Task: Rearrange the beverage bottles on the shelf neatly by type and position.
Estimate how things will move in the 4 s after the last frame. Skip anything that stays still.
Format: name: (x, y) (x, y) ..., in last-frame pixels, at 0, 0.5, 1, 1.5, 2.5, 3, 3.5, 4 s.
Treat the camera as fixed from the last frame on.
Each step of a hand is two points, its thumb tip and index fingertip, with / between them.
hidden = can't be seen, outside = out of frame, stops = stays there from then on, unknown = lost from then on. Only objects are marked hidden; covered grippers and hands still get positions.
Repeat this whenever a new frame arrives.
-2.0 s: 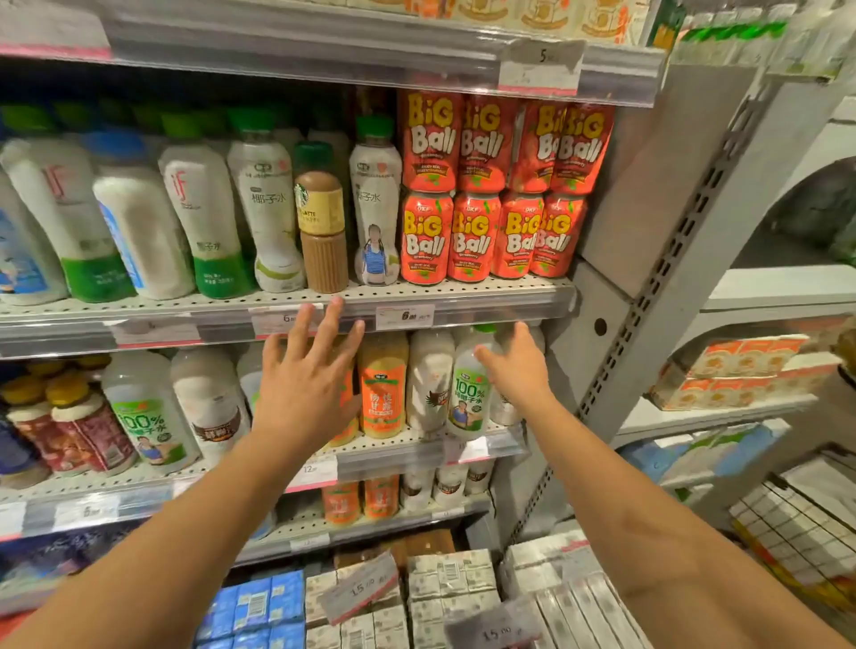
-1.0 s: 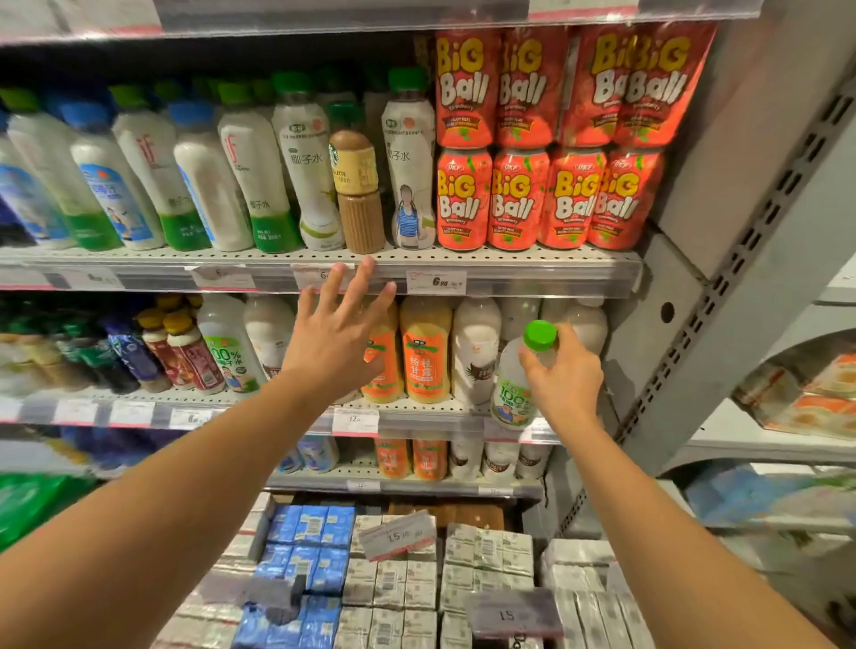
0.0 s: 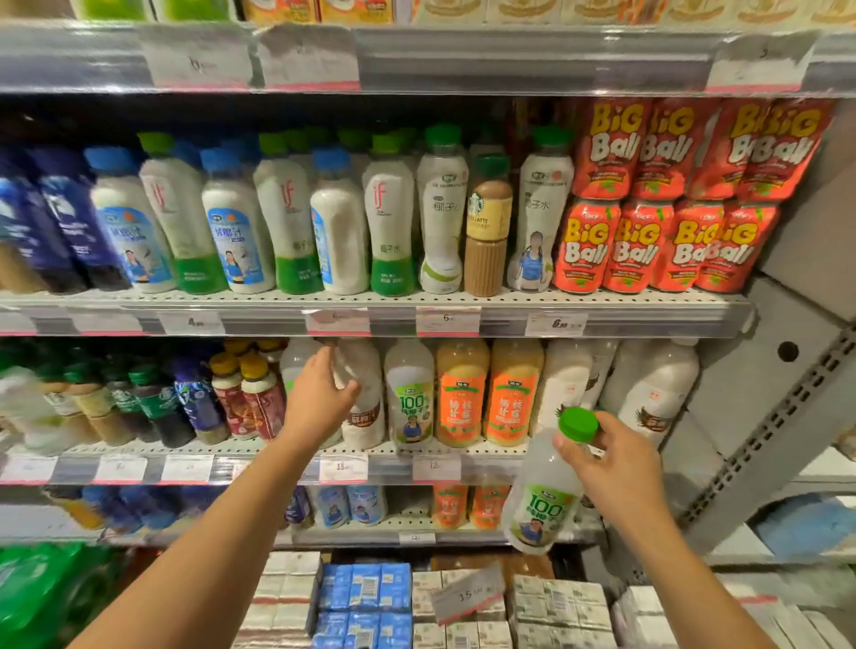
clear 100% coconut water bottle with green cap: (548, 483) (508, 485) (463, 495) (402, 454) (357, 407) (360, 395) stops
white coconut milk bottle with white cap: (361, 396) (356, 398) (346, 425) (260, 511) (241, 517) (262, 498) (290, 504) (398, 499)
left hand: (356, 383)/(336, 351) (376, 362)/(345, 359) (370, 387)/(357, 376) (270, 462)/(262, 444) (258, 474)/(250, 457) (272, 457)/(273, 435) (311, 463)/(304, 441) (409, 464)/(411, 432)
right hand: (552, 438)/(568, 430) (507, 440)/(519, 432) (464, 448)/(473, 439) (405, 410)/(409, 400) (344, 365)/(371, 352) (342, 459)/(344, 421) (323, 515)/(342, 457) (382, 520)/(425, 464)

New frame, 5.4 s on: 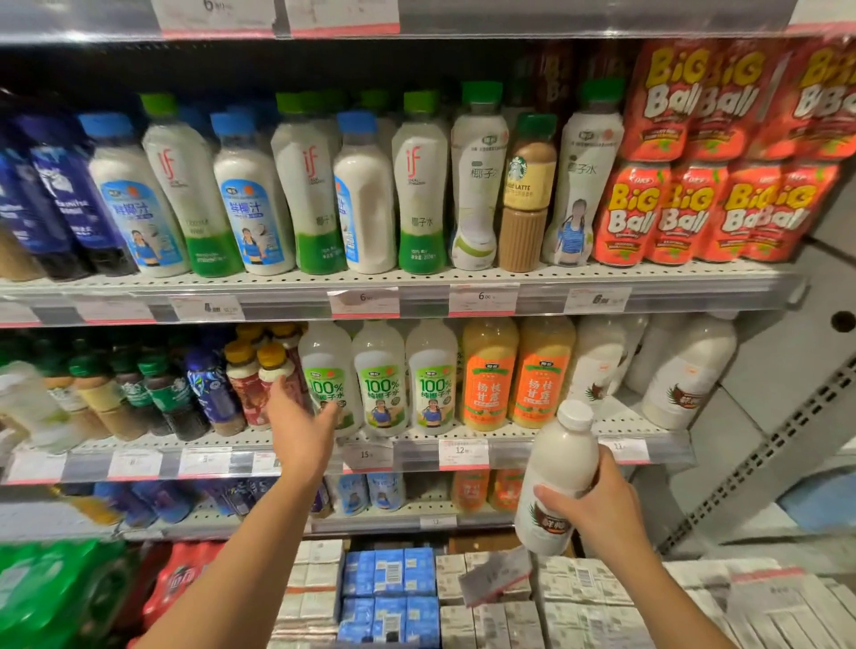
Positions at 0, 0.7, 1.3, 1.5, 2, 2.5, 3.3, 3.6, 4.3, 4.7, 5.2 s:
white coconut milk bottle with white cap: (556, 479) (585, 474) (652, 413) (653, 388) (633, 383) (631, 375) (624, 368) (624, 379) stops
left hand: (340, 403)/(285, 377) (349, 395)/(319, 384) (539, 379)/(546, 318) (616, 362)/(627, 287) (608, 355)/(611, 282) (619, 354)/(611, 282) (604, 352)/(609, 281) (618, 356)/(617, 284) (577, 360)/(560, 321) (451, 335)/(447, 284) (424, 339)/(413, 289)
right hand: (535, 494)/(574, 451) (566, 490)/(600, 446) (637, 418)/(676, 392) (642, 390)/(681, 369) (631, 385)/(673, 370) (639, 394)/(672, 398) (637, 395)/(664, 411) (640, 449)/(646, 448) (729, 486)/(714, 462) (618, 329)/(614, 271) (531, 212)/(536, 161)

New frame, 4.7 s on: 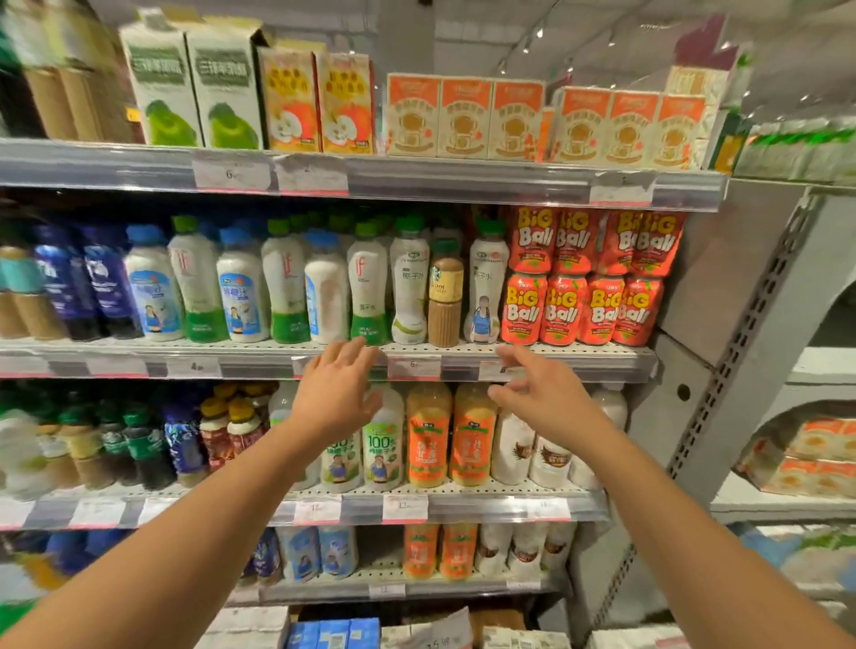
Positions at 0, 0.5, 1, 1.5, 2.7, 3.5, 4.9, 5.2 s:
Starbucks latte bottle with yellow label: (445, 293) (445, 293) (450, 295) (456, 298) (324, 452) (172, 465) (5, 459) (11, 455)
slim white coconut water bottle with green cap: (19, 452) (19, 452) (19, 452) (19, 452) (19, 452) (15, 447) outside outside
left hand: (381, 391)/(381, 352) (364, 394)/(359, 356) (367, 398)/(361, 355) (371, 395)/(365, 349) (203, 559)/(202, 558) outside outside outside
right hand: (488, 387)/(492, 346) (438, 304)/(444, 270) (429, 266)/(447, 234) (442, 283)/(463, 257) (289, 421)/(316, 408) (139, 437)/(162, 431) outside outside

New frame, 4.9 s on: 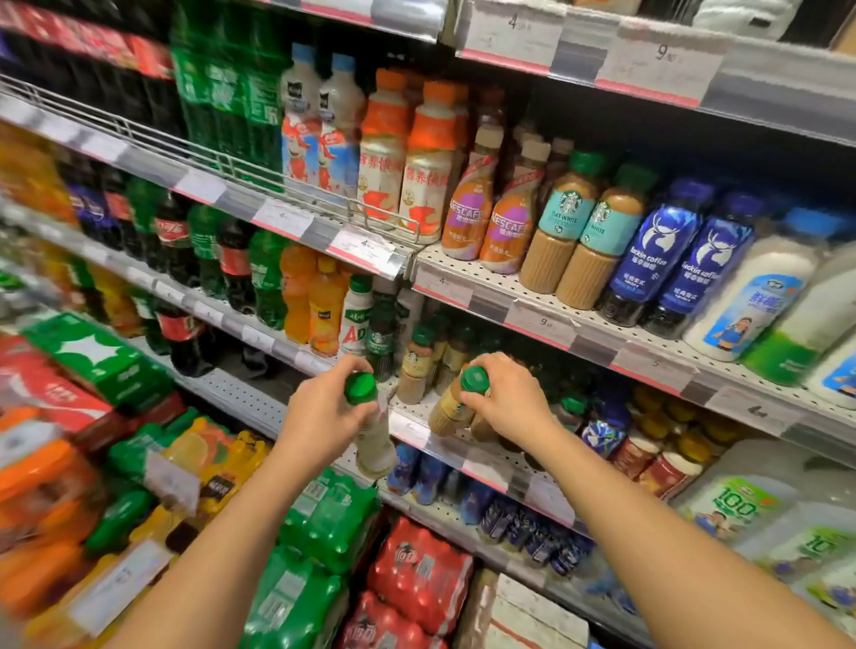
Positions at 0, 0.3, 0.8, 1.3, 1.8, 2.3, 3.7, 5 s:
Starbucks latte bottle with yellow label: (457, 401) (444, 390) (441, 381) stops
slim white coconut water bottle with green cap: (370, 426) (346, 448) (356, 451) (382, 454) (487, 489) (723, 566) outside outside
left hand: (375, 407)/(371, 375) (353, 429)/(346, 396) (366, 434)/(359, 401) (395, 432)/(388, 399) (506, 451)/(491, 416) (778, 536)/(756, 477) outside outside
right hand: (457, 392)/(468, 371) (442, 373)/(451, 352) (438, 360)/(451, 345) (448, 374)/(451, 341) (486, 518)/(498, 455) (686, 565)/(698, 516) outside outside

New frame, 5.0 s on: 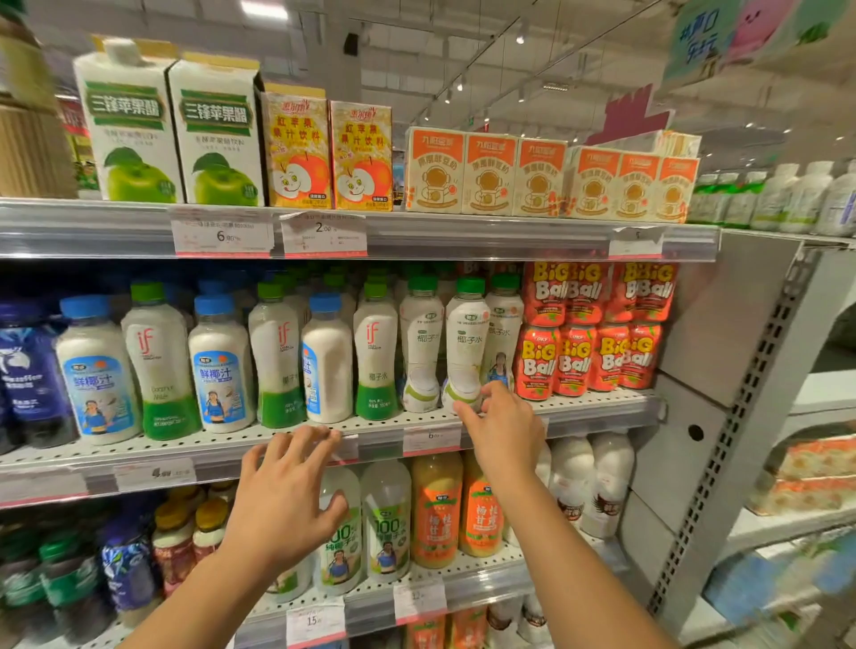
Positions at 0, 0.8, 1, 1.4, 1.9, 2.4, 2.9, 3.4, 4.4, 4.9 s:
white coconut drink bottle with blue cap: (326, 359) (326, 359) (326, 359) (326, 361) (329, 361) (328, 360) (324, 361) (319, 364) (162, 374) (173, 370)
white and green 'if' coconut water bottle: (160, 361) (160, 361) (160, 361) (160, 361) (160, 361) (160, 361) (171, 363) (160, 370) outside outside
left hand: (346, 493)/(336, 439) (350, 489)/(340, 430) (348, 490)/(339, 430) (344, 495)/(336, 428) (338, 504)/(335, 432) (187, 402)/(202, 383) (162, 318)/(129, 260) (159, 314)/(143, 297) outside outside
right hand: (457, 398)/(481, 402) (457, 386)/(469, 379) (403, 346)/(403, 342) (313, 318)/(329, 283) (312, 312)/(330, 292) (309, 311)/(324, 292) (305, 316)/(321, 291) (305, 325)/(318, 303) (132, 326)/(141, 296) (151, 318)/(145, 287)

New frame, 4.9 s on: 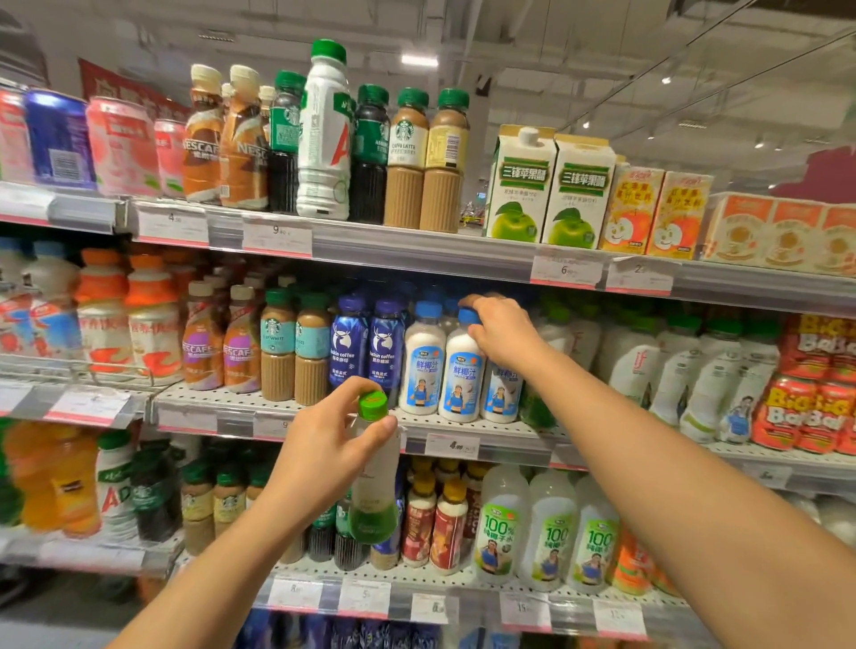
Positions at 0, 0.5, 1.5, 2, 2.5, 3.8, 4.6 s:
white and green 'if' coconut water bottle: (373, 467) (426, 474) (616, 391) (596, 379) (592, 379) (590, 371) (590, 371)
left hand: (397, 417)/(384, 404) (452, 417)/(427, 401) (536, 469)/(517, 433) (487, 463)/(496, 436) (487, 457)/(494, 427) (506, 472)/(494, 430) (493, 628)/(477, 600)
right hand: (471, 325)/(462, 301) (473, 396)/(465, 381) (608, 393)/(634, 371) (586, 377)/(618, 354) (577, 421)/(603, 409) (622, 476)/(614, 462) outside/(549, 648)

